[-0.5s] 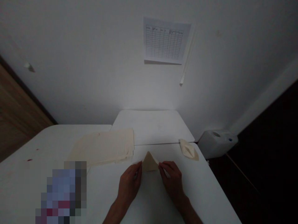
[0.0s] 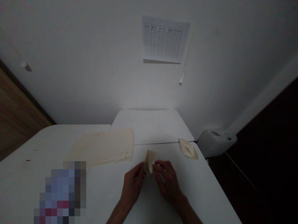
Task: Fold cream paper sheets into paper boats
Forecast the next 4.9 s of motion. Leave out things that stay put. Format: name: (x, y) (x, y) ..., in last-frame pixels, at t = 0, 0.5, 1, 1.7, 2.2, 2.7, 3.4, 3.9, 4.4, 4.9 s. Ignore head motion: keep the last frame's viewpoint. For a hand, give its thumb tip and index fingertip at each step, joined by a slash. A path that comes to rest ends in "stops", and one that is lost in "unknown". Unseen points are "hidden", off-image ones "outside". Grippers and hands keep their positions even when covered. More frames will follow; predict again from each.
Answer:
folded cream paper sheet: (149, 161) (153, 162) (153, 163) (153, 165) (154, 173) (148, 172) (151, 176) stops
left hand: (144, 168)/(146, 164) (153, 175)/(152, 166) (148, 169)/(148, 167) (146, 168)/(147, 165) (142, 166)/(146, 160) (142, 166)/(142, 167) (140, 175)/(145, 168) (138, 179)/(149, 169) stops
right hand: (157, 174)/(152, 167) (157, 171)/(153, 163) (158, 169)/(158, 160) (161, 163)/(160, 157) (162, 166)/(159, 157) (158, 174)/(159, 157) (159, 170)/(155, 166) (162, 173)/(157, 168) (160, 173)/(158, 170) (164, 173)/(159, 168)

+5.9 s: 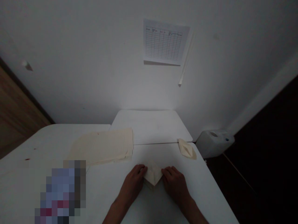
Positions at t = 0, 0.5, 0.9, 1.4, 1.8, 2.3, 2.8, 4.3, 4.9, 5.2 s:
folded cream paper sheet: (153, 175) (153, 176) (154, 177) (154, 178) (151, 182) (152, 176) (154, 175) (155, 177) (156, 175) (155, 174)
left hand: (139, 177)/(148, 169) (144, 179)/(150, 170) (148, 171)/(149, 164) (149, 170)/(149, 164) (150, 166)/(150, 169) (146, 171)/(149, 165) (150, 183)/(155, 178) (157, 193)/(154, 175) (155, 192)/(157, 182) (157, 192)/(158, 187)
right hand: (165, 174)/(161, 173) (164, 175)/(162, 172) (162, 174)/(160, 170) (161, 172)/(161, 171) (158, 170)/(157, 172) (156, 163)/(155, 166) (157, 165)/(155, 165) (159, 170)/(152, 164) (163, 171)/(156, 169) (163, 172)/(158, 171)

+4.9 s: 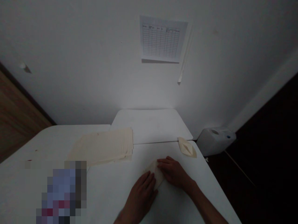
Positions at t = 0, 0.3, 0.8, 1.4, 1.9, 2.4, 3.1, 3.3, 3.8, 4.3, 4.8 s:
folded cream paper sheet: (156, 174) (155, 173) (154, 174) (153, 173) (156, 175) (156, 173) (156, 174) (156, 175) (155, 187) (158, 190) (157, 191)
left hand: (155, 191)/(157, 181) (157, 191)/(158, 186) (154, 192)/(160, 186) (155, 194)/(160, 190) (156, 192)/(160, 189) (152, 189)/(158, 184) (154, 192)/(160, 187) (150, 182)/(151, 172) (152, 171)/(153, 175) (153, 174)/(153, 178) (155, 172)/(156, 178)
right hand: (163, 170)/(156, 168) (163, 171)/(157, 170) (163, 174)/(159, 172) (163, 177)/(159, 176) (170, 172)/(166, 171) (168, 174)/(167, 172) (167, 171)/(167, 175) (168, 171)/(167, 175) (166, 173)/(165, 177) (162, 173)/(162, 177) (162, 172)/(163, 181)

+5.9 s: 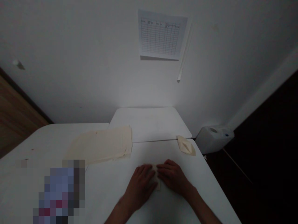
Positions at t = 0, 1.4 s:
left hand: (154, 183)/(156, 174) (154, 183)/(152, 168)
right hand: (159, 175)/(156, 172) (160, 174)/(151, 165)

